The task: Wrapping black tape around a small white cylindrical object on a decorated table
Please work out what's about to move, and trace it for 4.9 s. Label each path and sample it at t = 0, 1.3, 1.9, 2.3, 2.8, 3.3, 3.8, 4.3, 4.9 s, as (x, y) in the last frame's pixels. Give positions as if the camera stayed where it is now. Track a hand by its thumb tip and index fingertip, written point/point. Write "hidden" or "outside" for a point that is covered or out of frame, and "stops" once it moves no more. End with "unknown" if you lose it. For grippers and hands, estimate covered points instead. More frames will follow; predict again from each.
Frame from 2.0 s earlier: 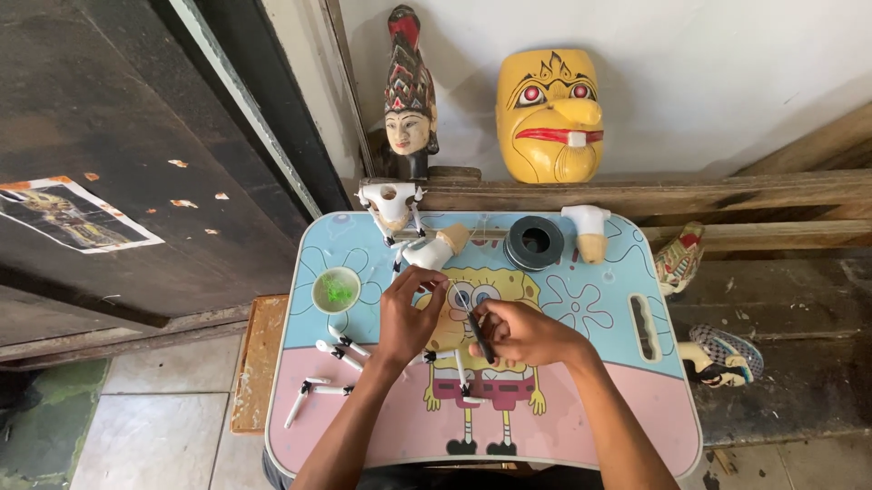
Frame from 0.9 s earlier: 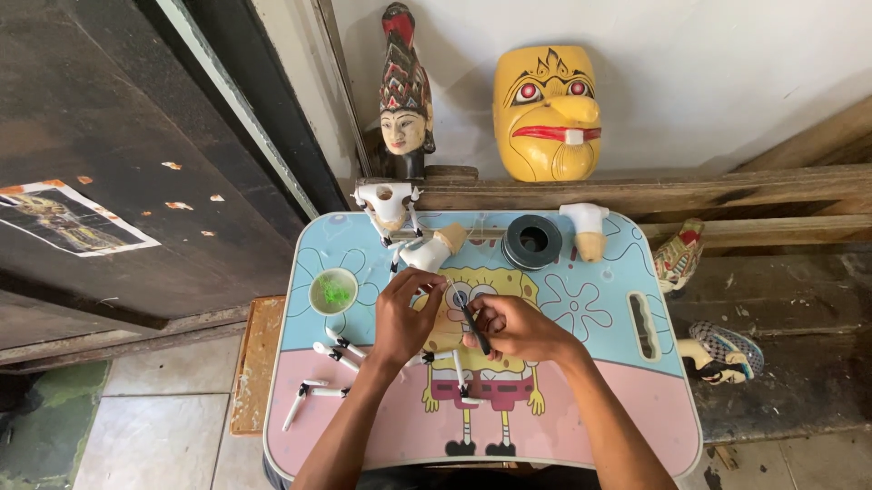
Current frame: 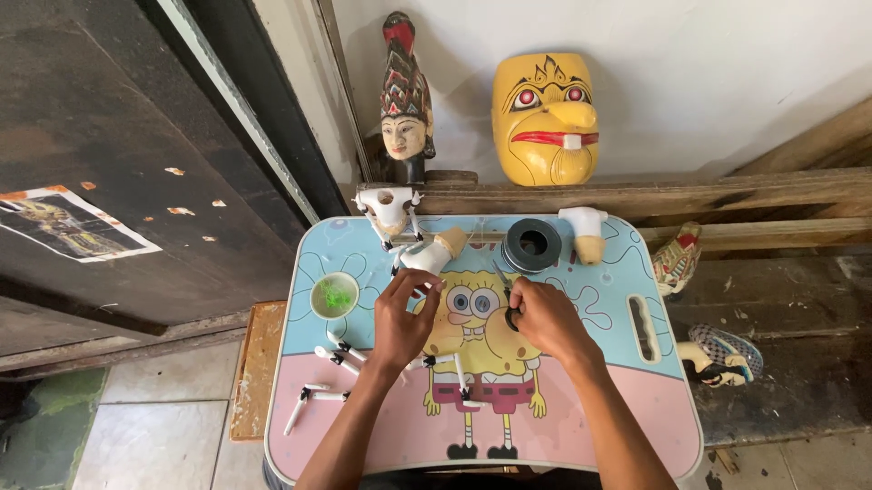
black-handled scissors: (512, 308) (537, 304) stops
thin pale string: (444, 283) (452, 285) (452, 283) (482, 248) (468, 264) (448, 277) stops
left hand: (439, 285)/(439, 282) (446, 291)/(447, 287) (440, 287)/(441, 287) (435, 286)/(437, 283) (422, 277)/(423, 277) (433, 284)/(436, 282) (433, 286)/(434, 281) (413, 297)/(409, 299) (393, 341)/(395, 350)
right hand: (515, 317)/(516, 308) (456, 294)/(450, 287) (462, 285)/(457, 279) (498, 265)/(497, 236) (504, 268)/(503, 244) (463, 289)/(453, 279) (462, 281)/(454, 276) (457, 287)/(446, 281) (455, 286)/(445, 280)

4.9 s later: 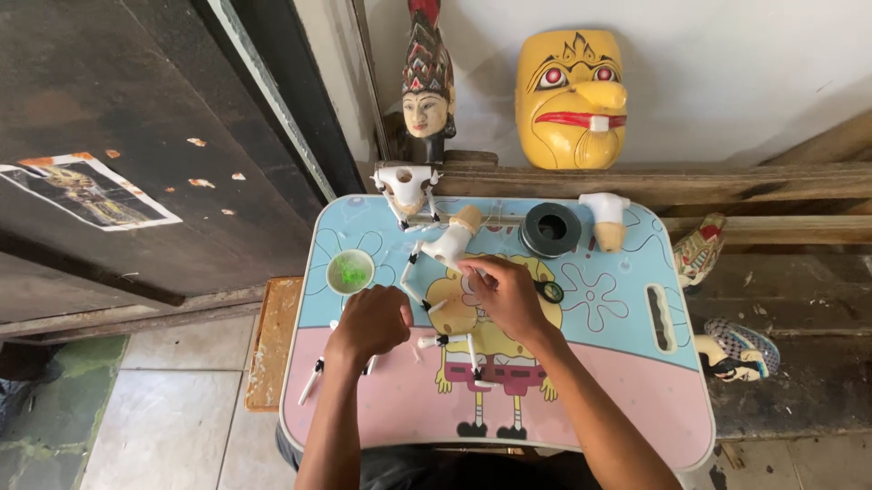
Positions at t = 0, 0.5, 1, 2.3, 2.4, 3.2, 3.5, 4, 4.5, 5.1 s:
left hand: (404, 322)/(406, 330) (461, 271)/(468, 263) (452, 254)/(449, 250) (461, 257)/(464, 254) (463, 258)/(465, 255) (468, 267)/(470, 261) (469, 270)/(469, 264) (467, 264)/(465, 262) (458, 262)/(461, 261) (458, 261)/(459, 260)
right hand: (469, 270)/(458, 263) (474, 268)/(470, 253) (477, 271)/(471, 262) (481, 278)/(477, 270) (480, 280)/(475, 272) (476, 271)/(470, 263) stops

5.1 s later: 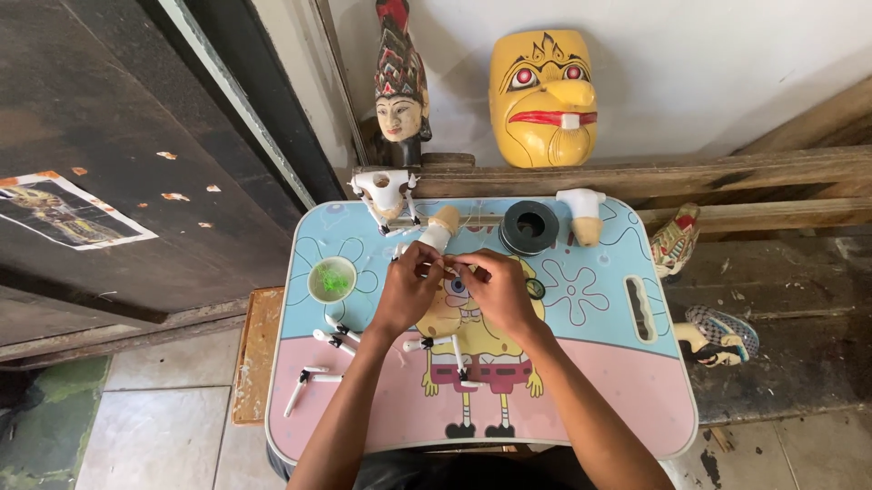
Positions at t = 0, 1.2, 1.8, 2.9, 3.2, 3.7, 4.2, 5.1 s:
white jointed puppet arm: (456, 351) (456, 351) (456, 351) (462, 344) (466, 309) stops
right hand: (457, 267)/(450, 259) (463, 266)/(456, 259) (460, 270)/(454, 261) (439, 323)/(435, 313) (466, 289)/(459, 268) (461, 270)/(460, 261) (453, 272)/(453, 268) (460, 273)/(455, 272)

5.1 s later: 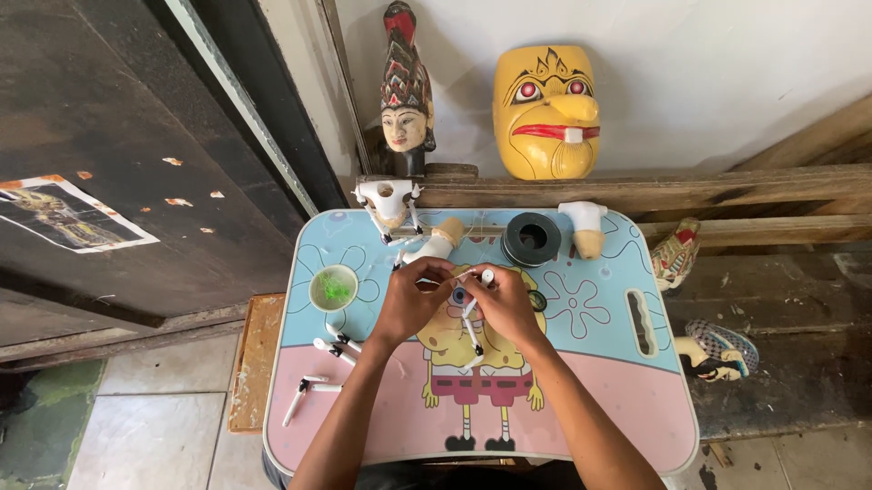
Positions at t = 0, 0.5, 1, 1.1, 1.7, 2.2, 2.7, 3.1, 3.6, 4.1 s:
right hand: (463, 282)/(458, 281) (462, 283)/(458, 281) (462, 285)/(461, 266) (469, 291)/(470, 263) (460, 294)/(451, 289) (461, 295)/(451, 288) (459, 295)/(449, 290) (459, 299)/(449, 290) (457, 299)/(447, 288) (459, 298)/(449, 282)

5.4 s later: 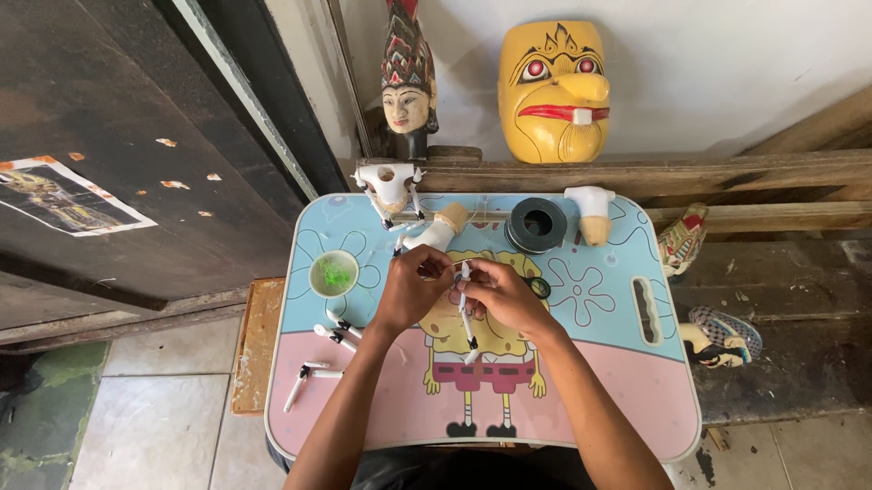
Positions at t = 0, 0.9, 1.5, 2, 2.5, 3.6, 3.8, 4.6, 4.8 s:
white jointed puppet arm: (465, 314) (466, 314) (465, 315) (461, 312) (462, 306) (446, 317) stops
right hand: (459, 287)/(451, 272) (459, 285)/(454, 272) (459, 284)/(455, 273) (463, 271)/(463, 262) (472, 269)/(470, 264) (475, 263)/(475, 260) (479, 258)/(479, 258) (487, 253)/(488, 253) (488, 253)/(488, 252)

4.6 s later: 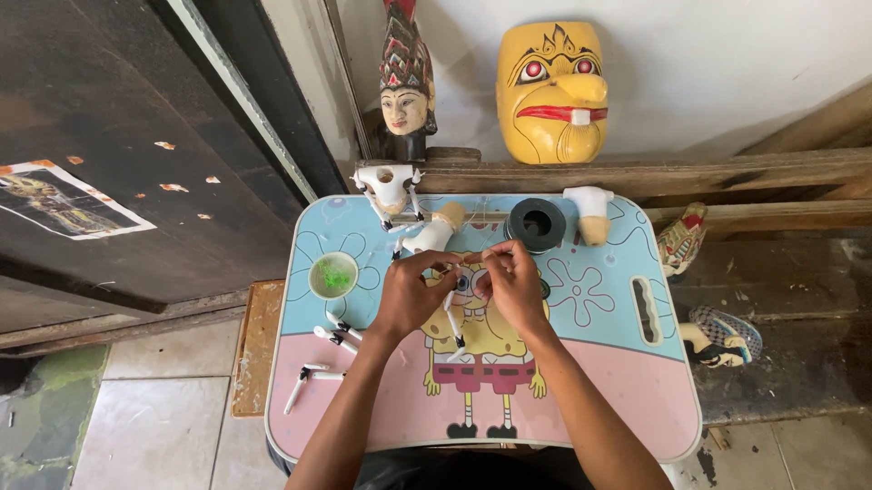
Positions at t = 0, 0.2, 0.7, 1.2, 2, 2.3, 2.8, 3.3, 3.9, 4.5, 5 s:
white jointed puppet arm: (451, 316) (450, 316) (459, 311) (466, 308) (470, 309) (473, 308) (471, 304) (463, 291) (464, 304) (462, 302) (468, 307)
thin pale string: (471, 257) (470, 256) (468, 255) (472, 256) (466, 248) (464, 247) (458, 253) (451, 255) (443, 265) (446, 266) (445, 274)
left hand: (453, 272)/(458, 258) (453, 272)/(459, 259) (449, 267)/(457, 256) (448, 269)/(458, 259) (451, 269)/(452, 266) (451, 268)/(453, 264) (448, 267)/(455, 260) (443, 262)/(443, 257) (434, 250)/(439, 235) (435, 262)/(430, 247) (428, 269)/(429, 271)
right hand: (486, 254)/(487, 254) (488, 253)/(487, 253) (485, 254)/(484, 253) (488, 249)/(488, 250) (510, 244)/(513, 241) (489, 253)/(489, 233) (462, 254)/(462, 247) (458, 260)/(455, 250) (451, 284)/(441, 278) (452, 280)/(446, 274) (455, 279)/(449, 273)

